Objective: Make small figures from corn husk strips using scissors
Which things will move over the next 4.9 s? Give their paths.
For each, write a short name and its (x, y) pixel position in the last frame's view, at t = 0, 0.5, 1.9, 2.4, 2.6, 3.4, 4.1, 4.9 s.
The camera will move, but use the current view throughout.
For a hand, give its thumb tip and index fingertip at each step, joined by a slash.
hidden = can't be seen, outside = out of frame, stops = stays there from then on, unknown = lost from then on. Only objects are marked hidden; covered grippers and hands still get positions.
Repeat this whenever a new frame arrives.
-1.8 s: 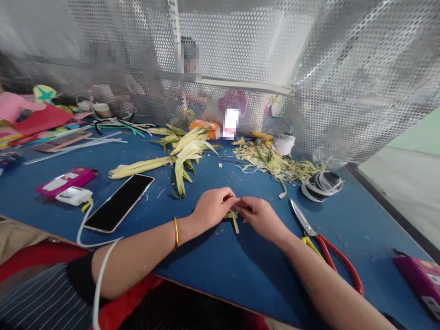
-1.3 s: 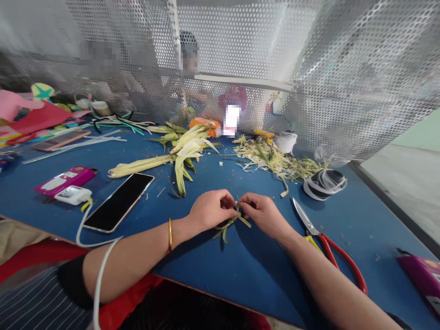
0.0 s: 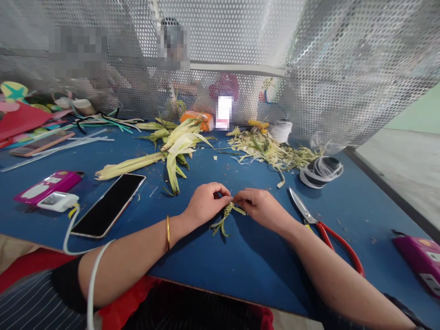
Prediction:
right hand: (242, 202)/(232, 205) (241, 203)/(232, 206) (235, 188)/(239, 197) (241, 187)/(239, 188) (237, 201)/(236, 203) (237, 200)/(235, 205) (238, 200)/(236, 204) (237, 199)/(230, 195)

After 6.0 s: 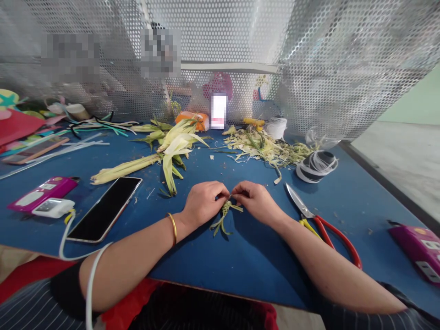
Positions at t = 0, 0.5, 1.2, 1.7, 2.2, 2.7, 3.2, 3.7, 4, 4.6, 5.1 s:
left hand: (223, 196)/(226, 200) (218, 203)/(219, 205) (219, 192)/(219, 198) (227, 189)/(221, 196) (227, 191)/(221, 199) (229, 193)/(221, 200) (231, 195)/(226, 198) (229, 203)/(230, 203) (230, 196)/(228, 199) (228, 195)/(228, 196) (224, 197)/(227, 197)
right hand: (235, 196)/(233, 199) (245, 197)/(243, 201) (229, 195)/(233, 200) (231, 197)/(235, 201) (234, 199)/(233, 203) (234, 199)/(234, 204) (231, 194)/(235, 200) (229, 192)/(230, 198) (233, 195)/(229, 195) (231, 198)/(230, 202) (232, 194)/(226, 188)

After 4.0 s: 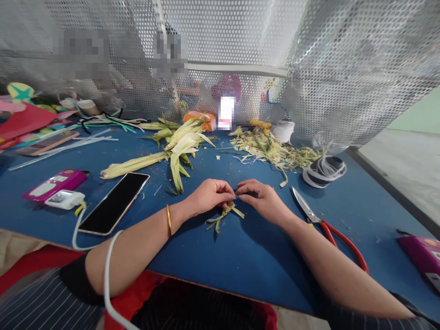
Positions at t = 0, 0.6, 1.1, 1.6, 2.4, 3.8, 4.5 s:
small braided corn husk figure: (226, 211) (228, 209) (229, 208) (229, 207) (223, 197) (226, 203) (229, 199)
left hand: (236, 197)/(234, 199) (234, 195)/(234, 196) (231, 197)/(233, 197) (232, 194)/(235, 200) (223, 186)/(221, 189) (235, 191)/(228, 196) (233, 187)/(232, 189)
right hand: (239, 195)/(235, 195) (237, 198)/(236, 202) (238, 194)/(232, 188) (238, 198)/(231, 197) (248, 201)/(245, 206) (235, 196)/(242, 203) (233, 197)/(237, 203)

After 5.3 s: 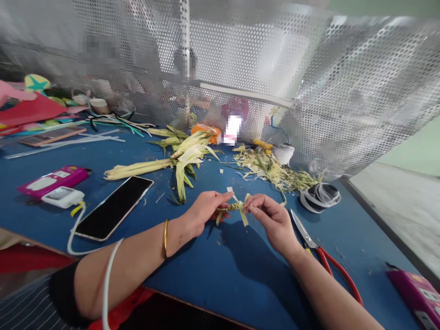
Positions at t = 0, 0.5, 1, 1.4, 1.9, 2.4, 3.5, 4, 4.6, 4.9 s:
small braided corn husk figure: (236, 206) (239, 207) (237, 209) (233, 207) (232, 211) (229, 215) (220, 195) (220, 192) (221, 195) (223, 197)
scissors with red and yellow handles: (313, 247) (313, 247) (313, 247) (313, 247) (313, 247) (313, 247) (309, 247) (258, 256) (245, 241) (242, 239)
left hand: (239, 192)/(230, 203) (245, 208)/(240, 209) (244, 209)/(241, 212) (243, 204)/(235, 213) (241, 211)/(236, 217) (242, 208)/(236, 216) (228, 196)/(222, 202) (227, 193)/(221, 201) (230, 197)/(225, 205) (230, 199)/(226, 207)
right hand: (251, 207)/(251, 212) (253, 209)/(252, 213) (253, 205)/(255, 212) (251, 203)/(251, 208) (241, 209)/(241, 217) (244, 206)/(241, 213) (312, 270)/(304, 242) (278, 274)/(247, 258) (241, 258)/(237, 238) (237, 248)/(235, 239)

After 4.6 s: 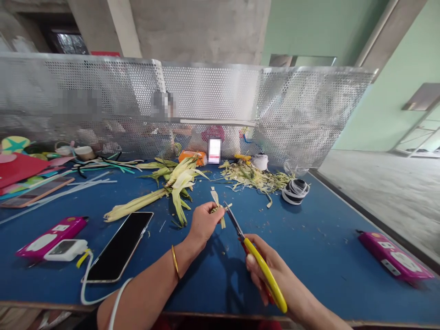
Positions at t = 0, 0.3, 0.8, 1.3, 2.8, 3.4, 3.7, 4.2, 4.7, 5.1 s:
small braided corn husk figure: (218, 209) (219, 211) (219, 210) (219, 209) (213, 204) (220, 207) (227, 209) (233, 215) (233, 216) (211, 197)
scissors with red and yellow handles: (243, 238) (240, 239) (240, 240) (240, 240) hidden (253, 190) (244, 199) (249, 199) (247, 201) (243, 210)
left hand: (225, 209)/(223, 217) (225, 210)/(224, 218) (227, 209)/(224, 218) (227, 209)/(225, 217) (215, 199)/(218, 203) (226, 203)/(226, 205) (234, 208)/(231, 208) (241, 216)/(238, 214) (240, 215)/(237, 213) (215, 195)/(213, 195)
right hand: (242, 251)/(238, 242) (238, 246)/(237, 244) (235, 247)/(233, 250) (234, 248)/(231, 252) unknown

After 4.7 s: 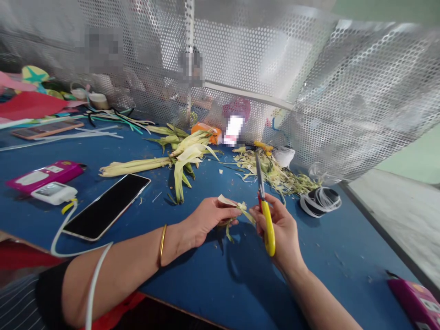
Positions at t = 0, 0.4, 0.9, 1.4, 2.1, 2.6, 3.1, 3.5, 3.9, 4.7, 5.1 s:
small braided corn husk figure: (236, 209) (216, 180) (215, 178) (217, 179) (219, 179) (226, 196) (226, 202) (225, 203) (229, 202) (243, 200) (238, 205)
scissors with red and yellow handles: (263, 199) (252, 208) (246, 218) (247, 218) (252, 212) (255, 216) (252, 224) (251, 224) (258, 218) (250, 225) (250, 225)
left hand: (246, 211)/(241, 208) (222, 179)/(218, 178) (221, 179)/(218, 179) (222, 182)/(220, 181) (222, 179)/(223, 179) (229, 189)/(231, 198) (229, 197)/(234, 206) (229, 197)/(235, 207) (232, 194)/(236, 204) (246, 204)/(242, 197) (245, 211)/(240, 213)
right hand: (251, 209)/(258, 197) (249, 220)/(247, 204) (241, 229)/(241, 212) (243, 227)/(240, 211) (246, 222)/(246, 208) (256, 230)/(248, 211) (252, 235)/(243, 222) (252, 235)/(243, 223) (253, 228)/(250, 214) (238, 215)/(237, 213) (236, 219)/(244, 231)

